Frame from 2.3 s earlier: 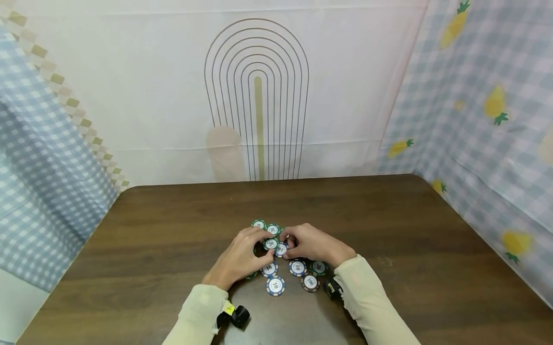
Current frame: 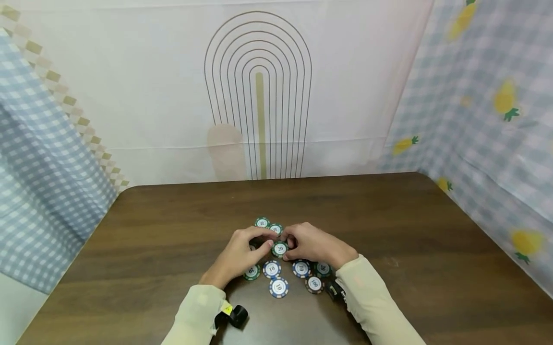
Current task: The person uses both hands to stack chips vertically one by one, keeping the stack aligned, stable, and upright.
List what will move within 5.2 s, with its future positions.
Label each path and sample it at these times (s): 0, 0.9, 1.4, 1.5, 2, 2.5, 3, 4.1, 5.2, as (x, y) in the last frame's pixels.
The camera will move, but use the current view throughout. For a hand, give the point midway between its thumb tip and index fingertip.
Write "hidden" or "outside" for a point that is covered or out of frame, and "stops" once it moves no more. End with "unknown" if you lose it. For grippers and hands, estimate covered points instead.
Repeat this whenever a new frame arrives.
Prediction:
green poker chip: (254, 251) (254, 251) (250, 252) (249, 252) (250, 244) (256, 245) (262, 248) (261, 247) (278, 245)
left hand: (277, 239) (254, 249) (253, 252) (253, 252) (254, 246) (260, 246) (264, 248) (265, 248) (282, 246)

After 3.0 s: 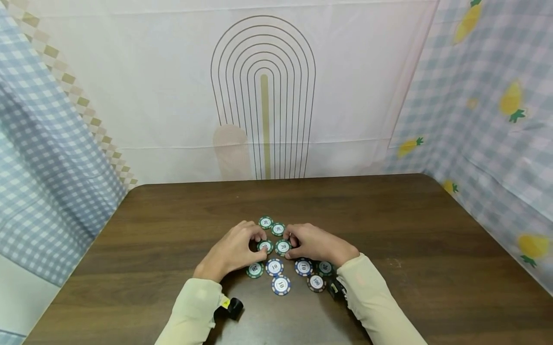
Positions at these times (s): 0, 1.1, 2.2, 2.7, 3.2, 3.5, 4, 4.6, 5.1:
green poker chip: (265, 246) (264, 246) (281, 244) stops
left hand: (267, 246) (269, 247) (285, 245) (287, 245) (284, 244) (282, 242) (275, 256) (278, 268) (278, 270)

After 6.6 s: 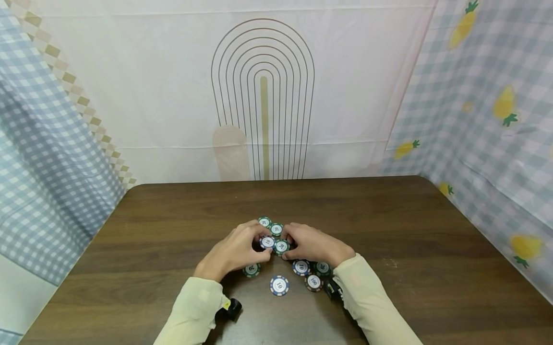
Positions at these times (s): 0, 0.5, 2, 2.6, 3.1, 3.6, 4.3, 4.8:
blue poker chip: (267, 242) (275, 242) (280, 244) stops
green poker chip: (251, 270) (251, 270) (251, 270) (251, 270) (251, 270) (251, 270) (251, 266) (259, 256)
left hand: (273, 243) (281, 243) (281, 244) (281, 244) (264, 252) (255, 268) (255, 268) (265, 260)

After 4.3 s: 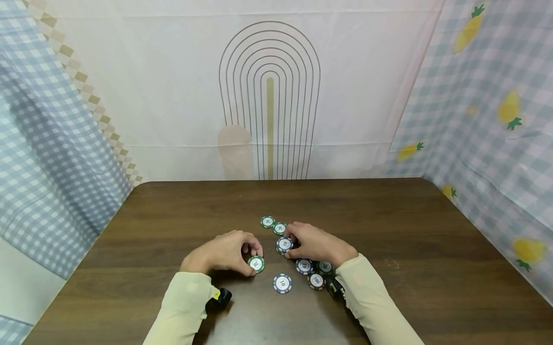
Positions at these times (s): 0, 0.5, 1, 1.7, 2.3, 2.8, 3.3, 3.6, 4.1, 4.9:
green poker chip: (256, 264) (263, 254) (261, 251) (267, 246) (274, 239) (279, 240) (282, 240) (284, 242) stops
left hand: (259, 266) (268, 259) (267, 257) (274, 249) (281, 241) (286, 242) (289, 239) (289, 240) (289, 241) (275, 226)

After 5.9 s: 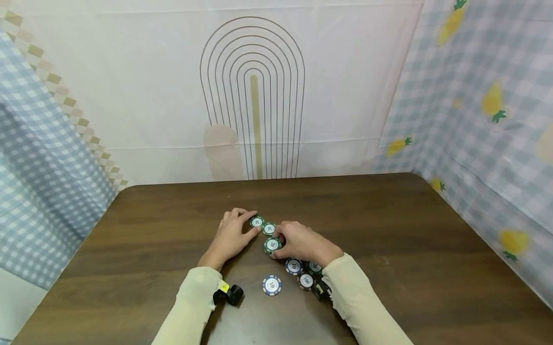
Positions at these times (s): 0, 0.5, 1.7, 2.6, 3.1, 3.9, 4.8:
green poker chip: (257, 222) (255, 223) (261, 236) (268, 244) stops
left hand: (261, 220) (262, 223) (265, 231) (273, 239) (271, 239) (275, 242) (268, 228)

